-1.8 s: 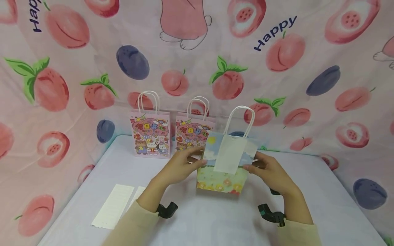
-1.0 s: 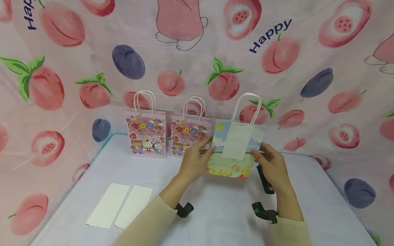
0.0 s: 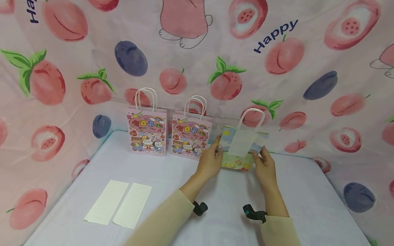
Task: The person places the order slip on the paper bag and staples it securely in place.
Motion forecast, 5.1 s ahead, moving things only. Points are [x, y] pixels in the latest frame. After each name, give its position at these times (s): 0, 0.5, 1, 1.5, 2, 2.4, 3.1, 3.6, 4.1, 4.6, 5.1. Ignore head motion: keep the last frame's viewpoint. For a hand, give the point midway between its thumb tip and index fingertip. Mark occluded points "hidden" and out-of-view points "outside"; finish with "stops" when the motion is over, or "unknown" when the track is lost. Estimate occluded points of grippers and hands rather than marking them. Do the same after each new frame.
pink cartoon paper bag: [190, 135] [190, 135] [190, 135] [190, 135] [190, 135] [190, 135] [190, 135] [191, 138] [191, 139] [195, 139] [197, 144]
left hand: [221, 142] [221, 146] [222, 147] [222, 151] [211, 154] [195, 150] [179, 140] [178, 136] [179, 135] [176, 134] [178, 137]
right hand: [257, 146] [254, 148] [253, 150] [264, 148] [272, 143] [260, 143] [219, 147] [211, 145] [207, 144] [212, 143] [218, 147]

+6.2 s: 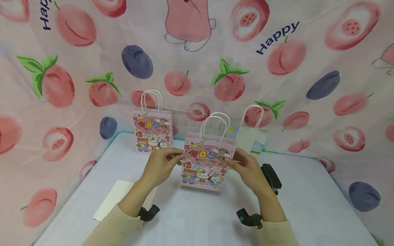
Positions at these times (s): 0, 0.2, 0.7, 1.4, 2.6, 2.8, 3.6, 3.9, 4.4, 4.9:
pink cartoon paper bag: [207, 163] [206, 165] [206, 170] stops
left hand: [186, 155] [186, 157] [186, 164] [186, 166] [185, 166] [180, 168] [152, 189] [149, 194] [148, 197] [148, 198]
right hand: [226, 153] [226, 155] [224, 161] [222, 165] stops

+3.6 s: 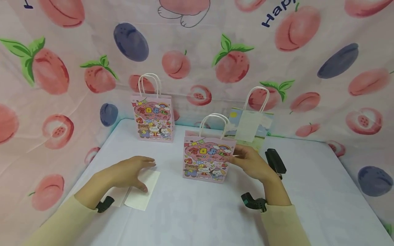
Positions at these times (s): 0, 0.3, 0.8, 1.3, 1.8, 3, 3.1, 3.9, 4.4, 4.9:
white order slip: [142, 191] [142, 191] [143, 190] [143, 190] [145, 186] [169, 156] [171, 154] [195, 150] [202, 150] [204, 147]
left hand: [153, 177] [151, 182] [151, 185] [151, 185] [152, 182] [175, 155] [176, 153] [200, 150] [208, 149] [209, 147]

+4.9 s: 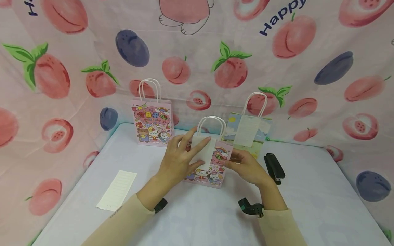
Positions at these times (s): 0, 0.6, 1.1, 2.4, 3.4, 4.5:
left hand: [208, 151] [210, 153] [199, 140] [200, 148] stops
right hand: [220, 156] [216, 149] [215, 149] [216, 149] [215, 149] [246, 141]

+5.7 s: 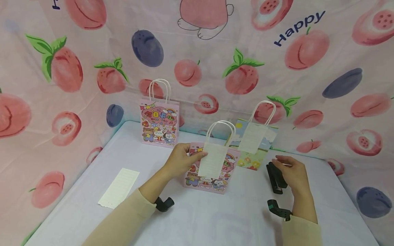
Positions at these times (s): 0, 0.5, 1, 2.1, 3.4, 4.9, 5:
black stapler: [276, 177] [277, 177] [277, 176] [273, 174] [286, 148] hidden hidden
right hand: [275, 157] [279, 165] [279, 169] [275, 166] [289, 144] [274, 149] [272, 150]

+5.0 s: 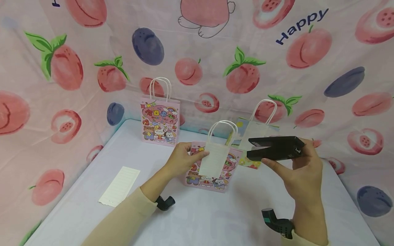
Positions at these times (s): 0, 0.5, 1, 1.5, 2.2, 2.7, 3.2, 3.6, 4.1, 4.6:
pink cartoon paper bag: [212, 167] [212, 167] [213, 168] [213, 169] [213, 170] [214, 173] stops
white order slip: [214, 160] [214, 160] [215, 162] [216, 164] [216, 165] [217, 169] stops
black stapler: [275, 148] [263, 152] [256, 152] [249, 153] [243, 154] [241, 152] [241, 151] [239, 150] stops
left hand: [210, 151] [210, 151] [211, 153] [214, 155] [216, 158] stops
right hand: [273, 149] [261, 153] [254, 153] [247, 155] [241, 155] [240, 152] [244, 148] [242, 146] stops

